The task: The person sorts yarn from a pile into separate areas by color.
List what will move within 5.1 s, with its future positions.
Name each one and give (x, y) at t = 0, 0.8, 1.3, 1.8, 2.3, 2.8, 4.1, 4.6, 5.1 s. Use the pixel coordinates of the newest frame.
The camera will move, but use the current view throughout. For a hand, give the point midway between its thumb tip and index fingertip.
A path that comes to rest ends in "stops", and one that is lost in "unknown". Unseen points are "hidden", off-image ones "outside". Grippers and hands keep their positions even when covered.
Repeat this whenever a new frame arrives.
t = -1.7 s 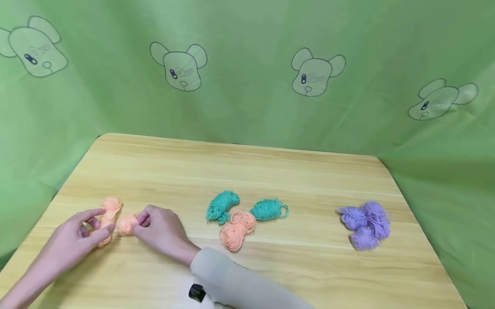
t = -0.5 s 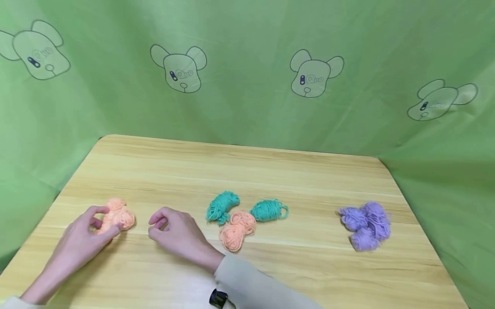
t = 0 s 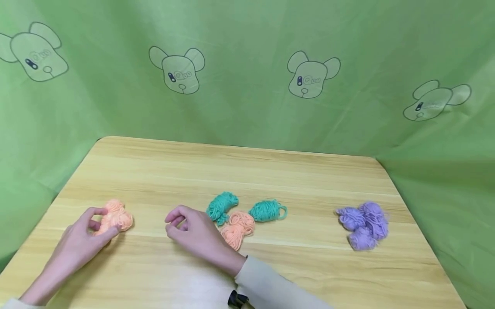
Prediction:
large two-lobed peach yarn bundle: (237, 230) (237, 230) (237, 230) (237, 230) (235, 231) (234, 230) (219, 231) (187, 230) (164, 226)
right hand: (180, 225) (209, 230) (228, 233) (239, 236) (245, 235) (244, 235) (235, 237) (205, 235) (183, 231)

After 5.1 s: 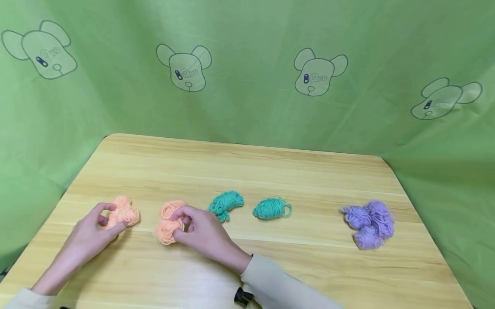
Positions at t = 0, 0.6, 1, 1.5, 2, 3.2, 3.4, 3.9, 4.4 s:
large two-lobed peach yarn bundle: (171, 222) (150, 219) (144, 216) (144, 215) (146, 214) stops
left hand: (136, 211) (135, 212) (135, 212) (133, 212) (132, 211) (162, 198) (171, 197) (192, 195) (208, 198)
right hand: (189, 227) (168, 221) (159, 220) (154, 221) (158, 220) (209, 209) (221, 209) (246, 205) (266, 206)

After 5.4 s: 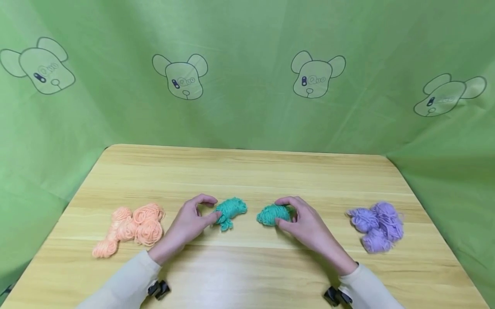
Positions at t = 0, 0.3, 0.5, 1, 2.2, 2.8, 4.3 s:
teal yarn bundle with dangling tuft: (230, 211) (230, 211) (230, 211) (231, 213) (232, 214) (235, 214) (254, 188)
oval teal yarn ball with loop: (273, 215) (273, 214) (272, 214) (269, 208) (257, 171) (257, 165) (258, 167)
left hand: (232, 207) (237, 207) (238, 209) (238, 212) (238, 213) (240, 213) (258, 185)
right hand: (287, 210) (286, 210) (286, 209) (285, 203) (274, 167) (274, 161) (274, 162)

